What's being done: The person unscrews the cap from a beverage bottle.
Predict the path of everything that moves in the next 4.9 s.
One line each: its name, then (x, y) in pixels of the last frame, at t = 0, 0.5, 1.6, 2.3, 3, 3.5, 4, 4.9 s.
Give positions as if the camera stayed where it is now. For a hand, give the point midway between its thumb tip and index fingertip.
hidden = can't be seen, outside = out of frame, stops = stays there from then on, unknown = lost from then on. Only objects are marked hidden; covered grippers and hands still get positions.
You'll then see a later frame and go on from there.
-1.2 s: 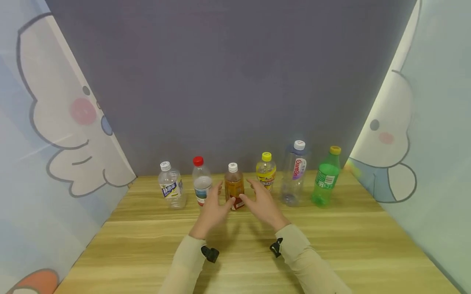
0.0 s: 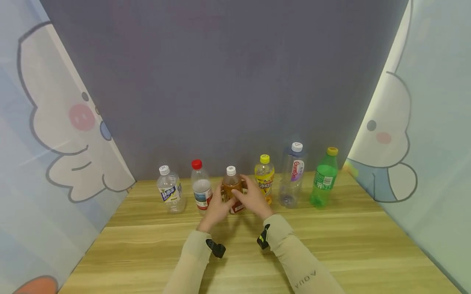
amber tea bottle with red label: (233, 192) (234, 196) (237, 207) (238, 212) (241, 211) stops
white bottle cap: (231, 170) (233, 174) (239, 179) (245, 185) (258, 194) (260, 198) stops
left hand: (228, 190) (231, 193) (238, 202) (240, 207) (244, 213) stops
right hand: (235, 184) (234, 187) (242, 197) (247, 203) (257, 195) (258, 199) stops

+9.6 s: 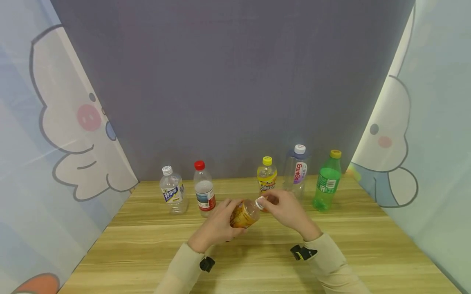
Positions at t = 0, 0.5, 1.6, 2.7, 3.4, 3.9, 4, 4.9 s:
amber tea bottle with red label: (244, 215) (244, 215) (244, 214) (243, 213) (243, 213) (240, 211) (240, 210) (239, 203)
white bottle cap: (261, 203) (260, 203) (261, 201) (260, 201) (261, 201) (264, 197) (265, 197) (270, 219)
left hand: (244, 219) (245, 219) (244, 217) (244, 217) (244, 217) (242, 214) (242, 212) (240, 199)
right hand: (259, 203) (258, 203) (260, 202) (261, 203) (260, 203) (263, 201) (264, 200) (271, 226)

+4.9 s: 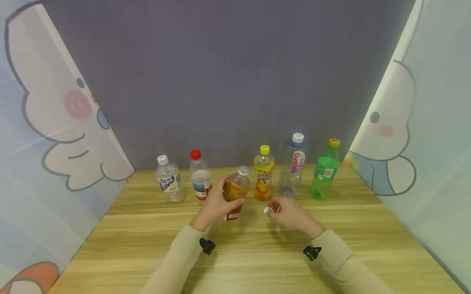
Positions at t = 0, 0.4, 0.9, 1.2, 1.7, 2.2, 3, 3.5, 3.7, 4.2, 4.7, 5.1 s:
amber tea bottle with red label: (236, 194) (236, 191) (236, 184) (236, 182) stops
white bottle cap: (267, 210) (268, 219) (269, 230) (269, 234) (271, 238) (272, 242) stops
left hand: (236, 190) (235, 187) (235, 180) (235, 177) (233, 174) (233, 176) (231, 177) (231, 178) stops
right hand: (268, 216) (268, 226) (271, 237) (271, 243) (273, 248) (273, 253) (270, 242) (270, 206) (268, 195) (268, 172) (266, 162) (264, 158)

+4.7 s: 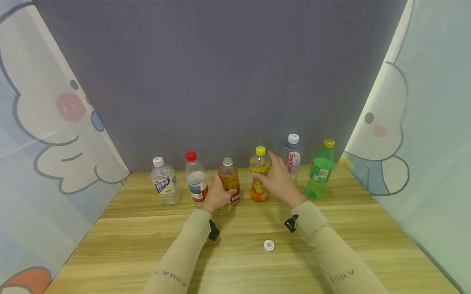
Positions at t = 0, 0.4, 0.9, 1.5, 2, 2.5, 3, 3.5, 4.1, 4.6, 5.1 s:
yellow-labeled bottle with yellow cap: (260, 174) (260, 174) (258, 176) (258, 179) (257, 184) (255, 187) (250, 192) (244, 196) (241, 198) stops
left hand: (227, 181) (228, 182) (228, 182) (226, 186) (233, 200) (239, 199) (245, 198) (245, 201) (242, 205) (240, 206) (237, 209)
right hand: (262, 163) (259, 159) (257, 162) (258, 167) (257, 171) (256, 173) (253, 178) (247, 182) (244, 185) (251, 185) (259, 184)

